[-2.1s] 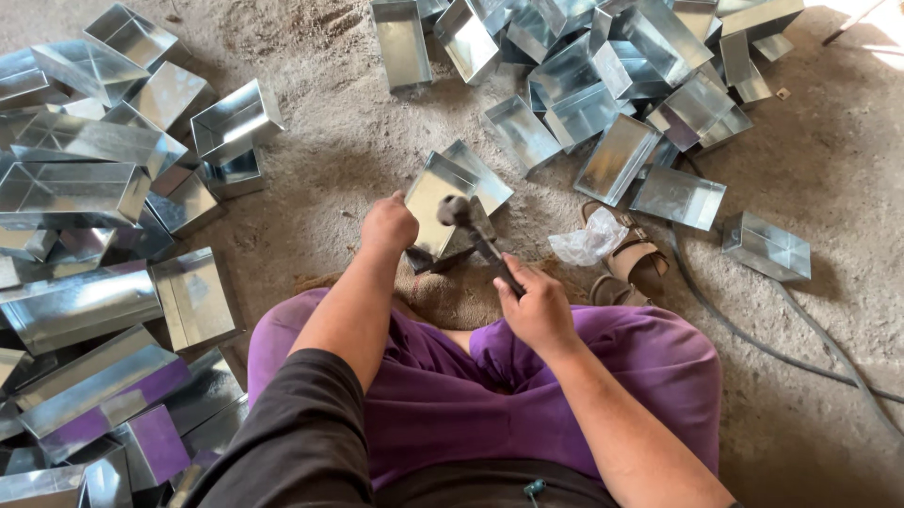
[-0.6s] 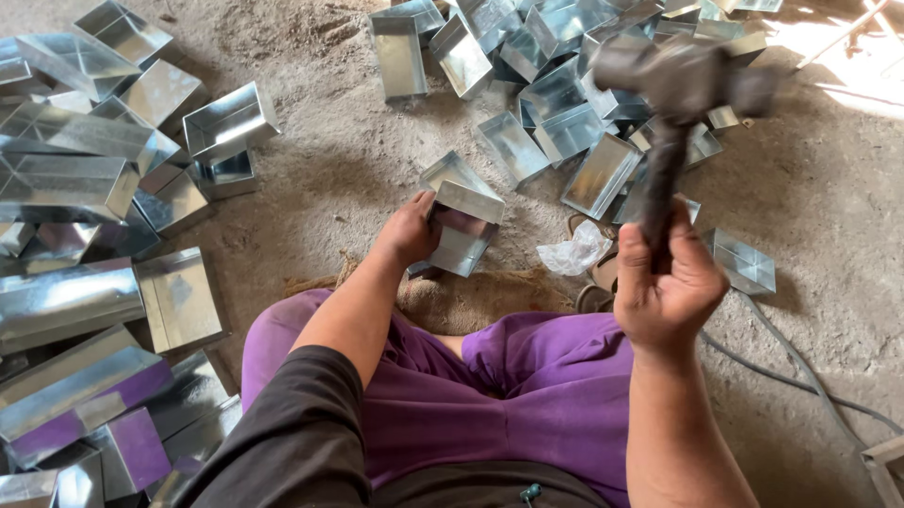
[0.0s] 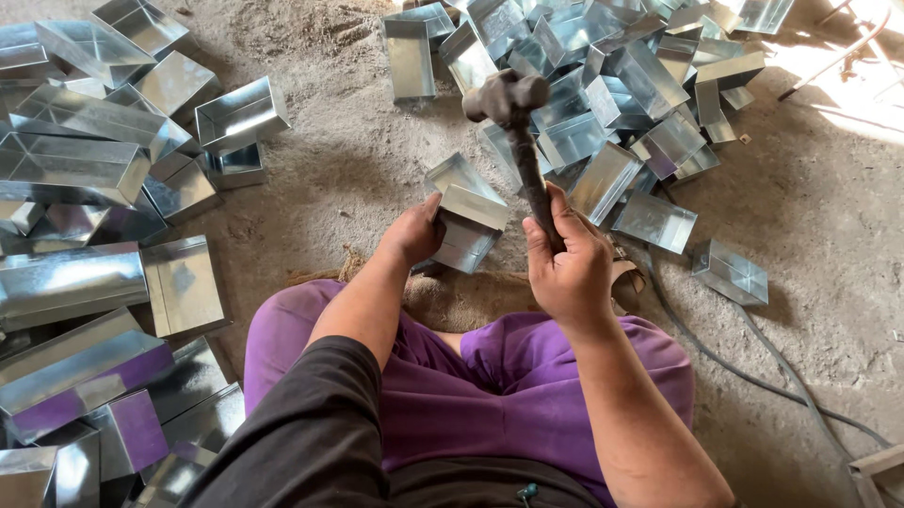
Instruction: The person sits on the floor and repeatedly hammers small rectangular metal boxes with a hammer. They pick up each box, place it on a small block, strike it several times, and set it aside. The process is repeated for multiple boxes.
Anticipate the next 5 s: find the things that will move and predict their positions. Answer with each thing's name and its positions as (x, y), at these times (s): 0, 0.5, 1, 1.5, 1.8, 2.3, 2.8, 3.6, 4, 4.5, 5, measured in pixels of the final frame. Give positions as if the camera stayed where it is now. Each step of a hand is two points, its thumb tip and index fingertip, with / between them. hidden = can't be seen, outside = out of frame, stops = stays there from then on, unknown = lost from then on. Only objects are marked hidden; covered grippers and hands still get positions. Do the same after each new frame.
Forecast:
ball-peen hammer: (523, 152) (515, 200) (479, 200) (491, 196) (596, 217) (570, 218) (560, 219) (552, 229) (664, 212) (557, 217) (535, 229)
rectangular sheet-metal box: (468, 230) (466, 237) (462, 237) (466, 243) (432, 228) (417, 234) (423, 229) (421, 250) (417, 233) stops
left hand: (437, 226)/(440, 210) (435, 232)/(434, 208) (436, 229)/(435, 206) (441, 232)/(442, 209) (442, 221)/(456, 206) (426, 220)/(442, 216) (431, 227)/(417, 191) (403, 223)/(415, 204) (421, 222)/(428, 213) (429, 219)/(432, 216) (429, 218)/(432, 215)
right hand: (525, 228)/(539, 193) (516, 252)/(527, 226) (496, 238)/(503, 217) (505, 243)/(514, 212) (570, 260)/(571, 247) (559, 253)/(564, 237) (550, 253)/(554, 240) (547, 260)/(551, 246) (619, 256)/(632, 232) (552, 249)/(558, 230) (532, 258)/(538, 246)

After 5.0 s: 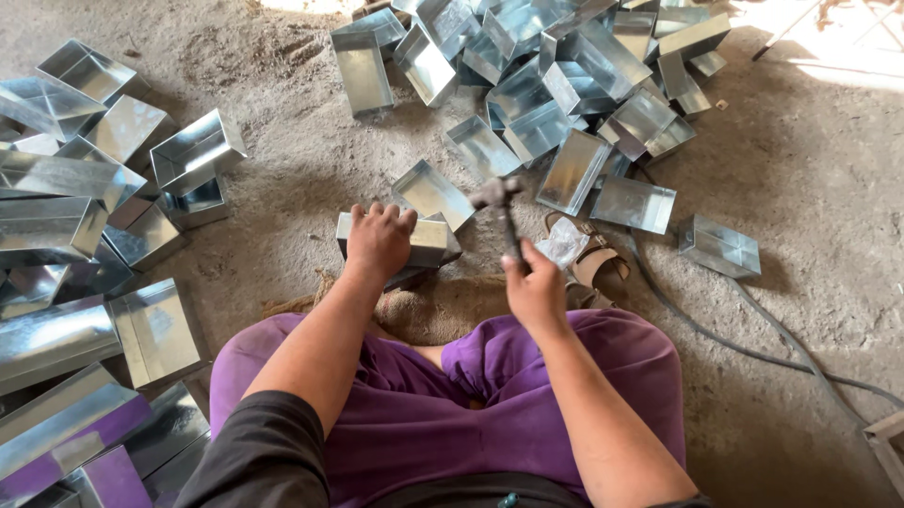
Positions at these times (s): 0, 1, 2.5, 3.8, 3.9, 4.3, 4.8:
ball-peen hammer: (507, 226) (486, 240) (471, 231) (703, 239) (663, 239) (493, 234) (514, 226)
rectangular sheet-metal box: (394, 240) (398, 241) (396, 249) (379, 258) (376, 259) (380, 257) (403, 252)
left hand: (401, 226)/(406, 222) (407, 232)/(412, 225) (399, 292)/(408, 213) (392, 245)/(355, 222) (390, 246)/(356, 224) (402, 257)/(368, 204) (387, 232)/(386, 227)
right hand: (507, 256)/(512, 243) (496, 264)/(505, 244) (482, 253)/(489, 240) (617, 271)/(632, 262) (582, 275)/(599, 267) (498, 262)/(507, 247) (512, 260)/(520, 245)

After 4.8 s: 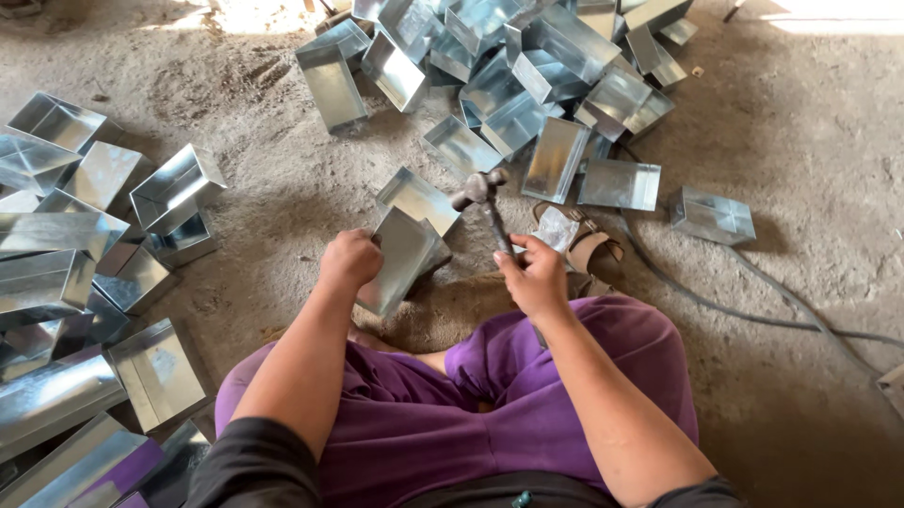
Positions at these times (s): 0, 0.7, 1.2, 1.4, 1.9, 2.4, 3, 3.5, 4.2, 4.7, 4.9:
ball-peen hammer: (494, 222) (486, 222) (467, 230) (477, 176) (389, 205) (406, 210) (506, 223) (488, 240) (475, 286) (467, 277) (470, 276)
rectangular sheet-metal box: (391, 261) (399, 249) (406, 240) (414, 237) (413, 234) (418, 230) (390, 276) (390, 273) (410, 276) outside outside
left hand: (372, 243)/(372, 238) (376, 234)/(379, 209) (376, 248)/(369, 214) (380, 248)/(369, 217) (382, 246)/(375, 222) (389, 244)/(380, 215) (371, 258)/(364, 259) (374, 249)/(362, 253) (402, 260)/(383, 261) (490, 5)/(471, 8) outside
right hand: (497, 255)/(504, 239) (498, 250)/(501, 239) (479, 259)/(484, 235) (489, 229)/(496, 193) (412, 235)/(408, 207) (428, 244)/(429, 216) (510, 260)/(518, 239) (494, 267)/(499, 248) (467, 300)/(477, 279) stops

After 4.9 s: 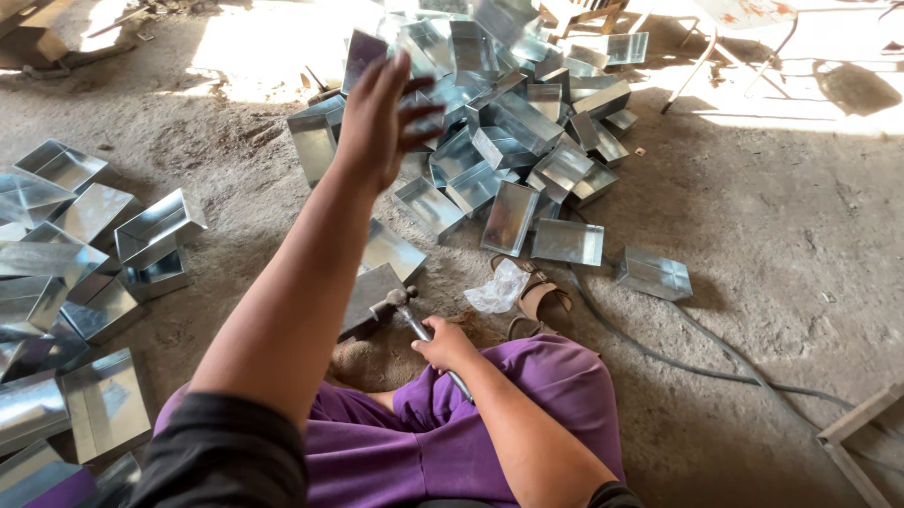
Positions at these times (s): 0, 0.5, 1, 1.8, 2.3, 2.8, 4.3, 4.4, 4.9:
ball-peen hammer: (415, 323) (427, 315) (430, 294) (416, 321) (401, 273) (377, 293) (413, 290) (418, 291) (428, 278)
rectangular sheet-metal box: (35, 480) (35, 480) outside (293, 282) (307, 295) (315, 288) (334, 306) (329, 298) (326, 288)
left hand: (395, 68)/(399, 68) (74, 365)/(72, 363) (140, 434)/(123, 422) (307, 290)/(316, 286) (337, 332)/(313, 259) (332, 332)/(312, 262) (328, 288)/(348, 275) (331, 285)/(351, 269) (338, 282)/(345, 272)
right hand: (414, 344)/(423, 324) (422, 335)/(432, 307) (431, 319)/(443, 296) (416, 332)/(416, 330) (404, 305)/(412, 278) (393, 317)/(394, 293) (419, 314)/(426, 296) (421, 311)/(428, 294) (427, 300)/(431, 287)

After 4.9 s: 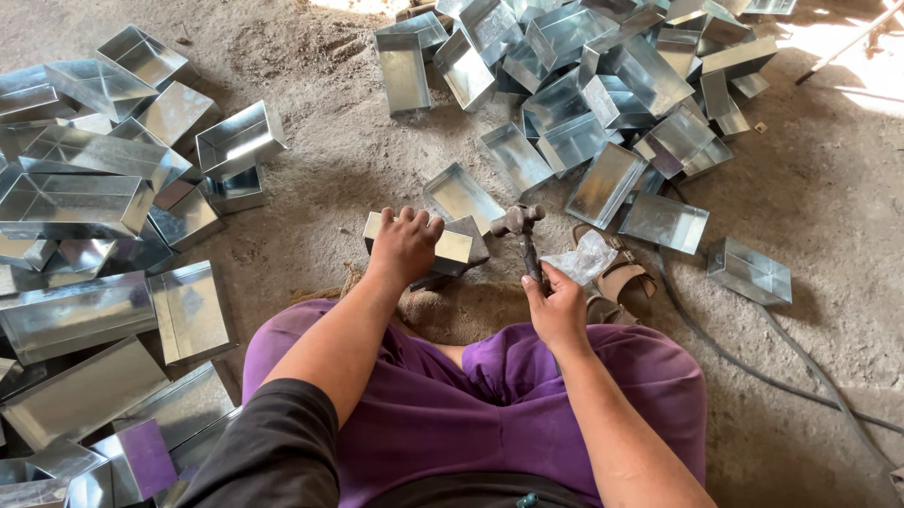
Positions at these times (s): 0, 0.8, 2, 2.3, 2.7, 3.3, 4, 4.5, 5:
ball-peen hammer: (530, 254) (550, 239) (555, 223) (553, 236) (506, 248) (521, 247) (678, 214) (504, 250) (545, 232)
rectangular sheet-metal box: (418, 244) (416, 244) (419, 234) (414, 244) (411, 246) (418, 252) (404, 271) (399, 268) (436, 221)
left hand: (426, 238)/(432, 227) (424, 235)/(429, 229) (425, 229)/(437, 222) (419, 239)/(433, 231) (416, 239)/(430, 230) (436, 253)/(408, 211) (413, 262)/(378, 231) (411, 258)/(375, 229) (441, 269)/(403, 185)
right hand: (525, 277)/(530, 264) (550, 267)/(562, 243) (552, 254)/(564, 230) (539, 264)/(542, 248) (507, 272)/(512, 256) (522, 270)/(527, 257) (639, 263)/(638, 247) (508, 275)/(515, 261) (543, 264)/(548, 248)

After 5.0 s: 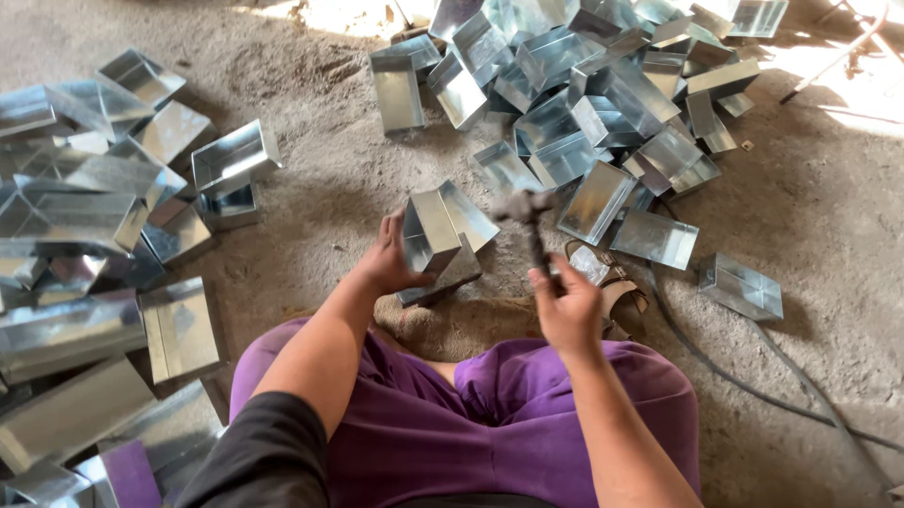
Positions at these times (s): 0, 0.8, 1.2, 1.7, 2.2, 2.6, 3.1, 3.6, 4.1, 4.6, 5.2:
ball-peen hammer: (535, 243) (495, 262) (535, 258) (542, 258) (536, 257) (594, 245) (540, 252) (522, 265) (500, 267) (563, 249) (505, 254)
rectangular sheet-metal box: (429, 233) (436, 227) (417, 257) (397, 266) (415, 258) (407, 263) (410, 263) (409, 273) (417, 256) (407, 281) (396, 273)
left hand: (435, 280)/(397, 198) (435, 277)/(396, 205) (419, 291)/(407, 217) (394, 272)/(382, 200) (402, 243)/(409, 234) (413, 257)/(419, 247) (415, 257)/(421, 250) (405, 246)/(407, 235) (419, 302)/(412, 221) (414, 283)/(387, 226) (406, 267)/(374, 236)
right hand: (533, 274)/(538, 258) (501, 288)/(508, 271) (530, 277)/(526, 282) (533, 276)/(530, 281) (528, 279)/(528, 281) (565, 281)/(569, 263) (527, 283)/(533, 266) (517, 287)/(519, 285) (503, 292)/(507, 280) (558, 281)/(556, 269) (504, 283)/(506, 272)

